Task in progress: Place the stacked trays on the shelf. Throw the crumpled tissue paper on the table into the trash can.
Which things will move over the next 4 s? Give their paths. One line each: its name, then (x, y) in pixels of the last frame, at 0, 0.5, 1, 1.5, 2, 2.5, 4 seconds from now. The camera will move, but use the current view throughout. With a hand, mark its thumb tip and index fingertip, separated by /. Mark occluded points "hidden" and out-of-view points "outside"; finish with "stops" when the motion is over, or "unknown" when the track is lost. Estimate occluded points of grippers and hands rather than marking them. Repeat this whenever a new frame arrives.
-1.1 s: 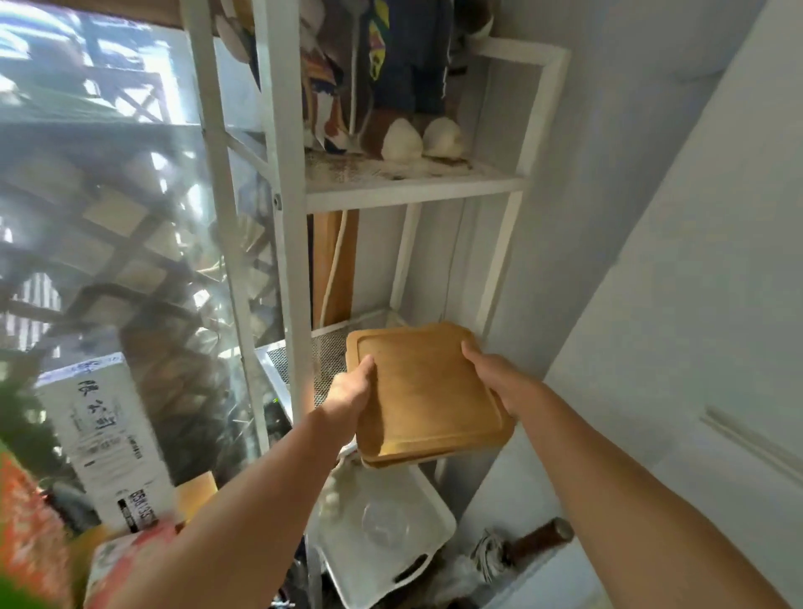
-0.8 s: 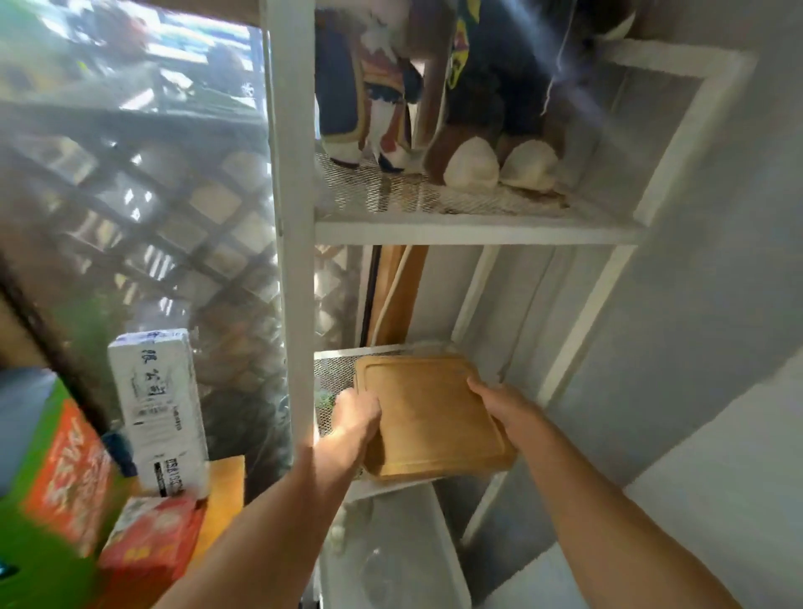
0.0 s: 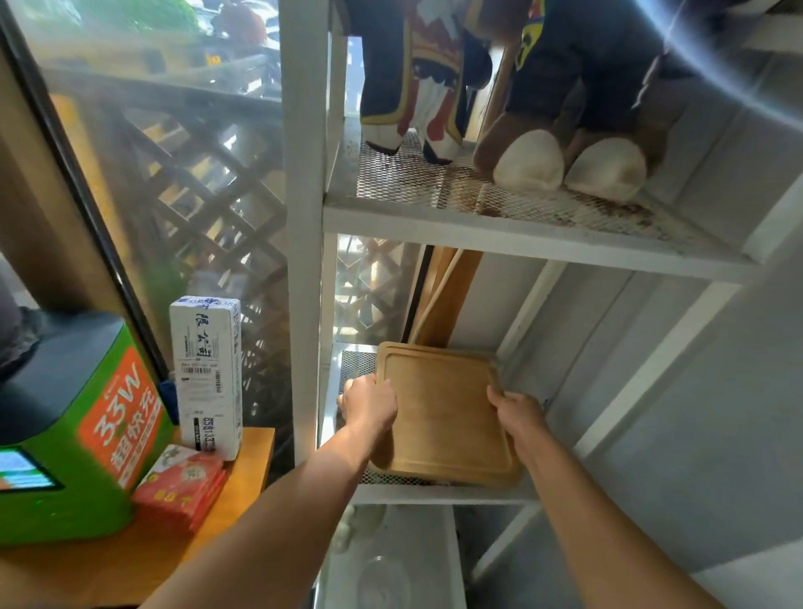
left hand: (382, 379)/(384, 391) (375, 367)/(374, 377) (381, 369)/(380, 381) (383, 372)/(380, 383) (379, 380)/(378, 376) (384, 378)/(372, 365) outside
right hand: (485, 385)/(488, 396) (488, 367)/(492, 366) (487, 376)/(493, 376) (490, 380)/(493, 380) (479, 386)/(483, 380) (479, 384)/(489, 381) outside

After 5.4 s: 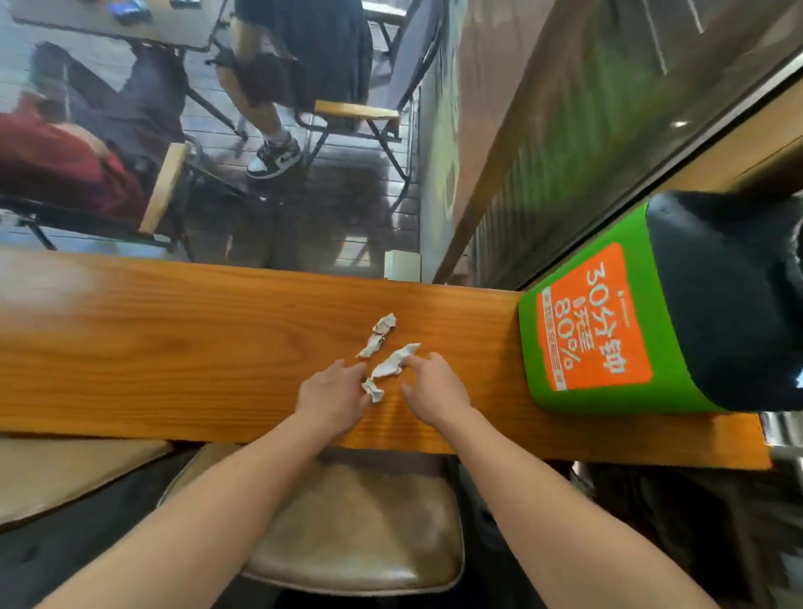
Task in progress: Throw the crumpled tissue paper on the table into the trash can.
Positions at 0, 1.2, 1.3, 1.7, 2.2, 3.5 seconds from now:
small crumpled white tissue: (373, 390) (360, 372) (350, 367) (344, 356) hidden hidden
left hand: (375, 388)/(366, 376) (358, 369)/(354, 376) (349, 365)/(345, 368) (344, 359)/(328, 377) (504, 473)/(498, 461) (512, 473)/(502, 471)
right hand: (402, 378)/(400, 357) (392, 342)/(391, 338) (382, 337)/(377, 335) (402, 355)/(389, 361) (544, 506)/(554, 539) (521, 498)/(516, 497)

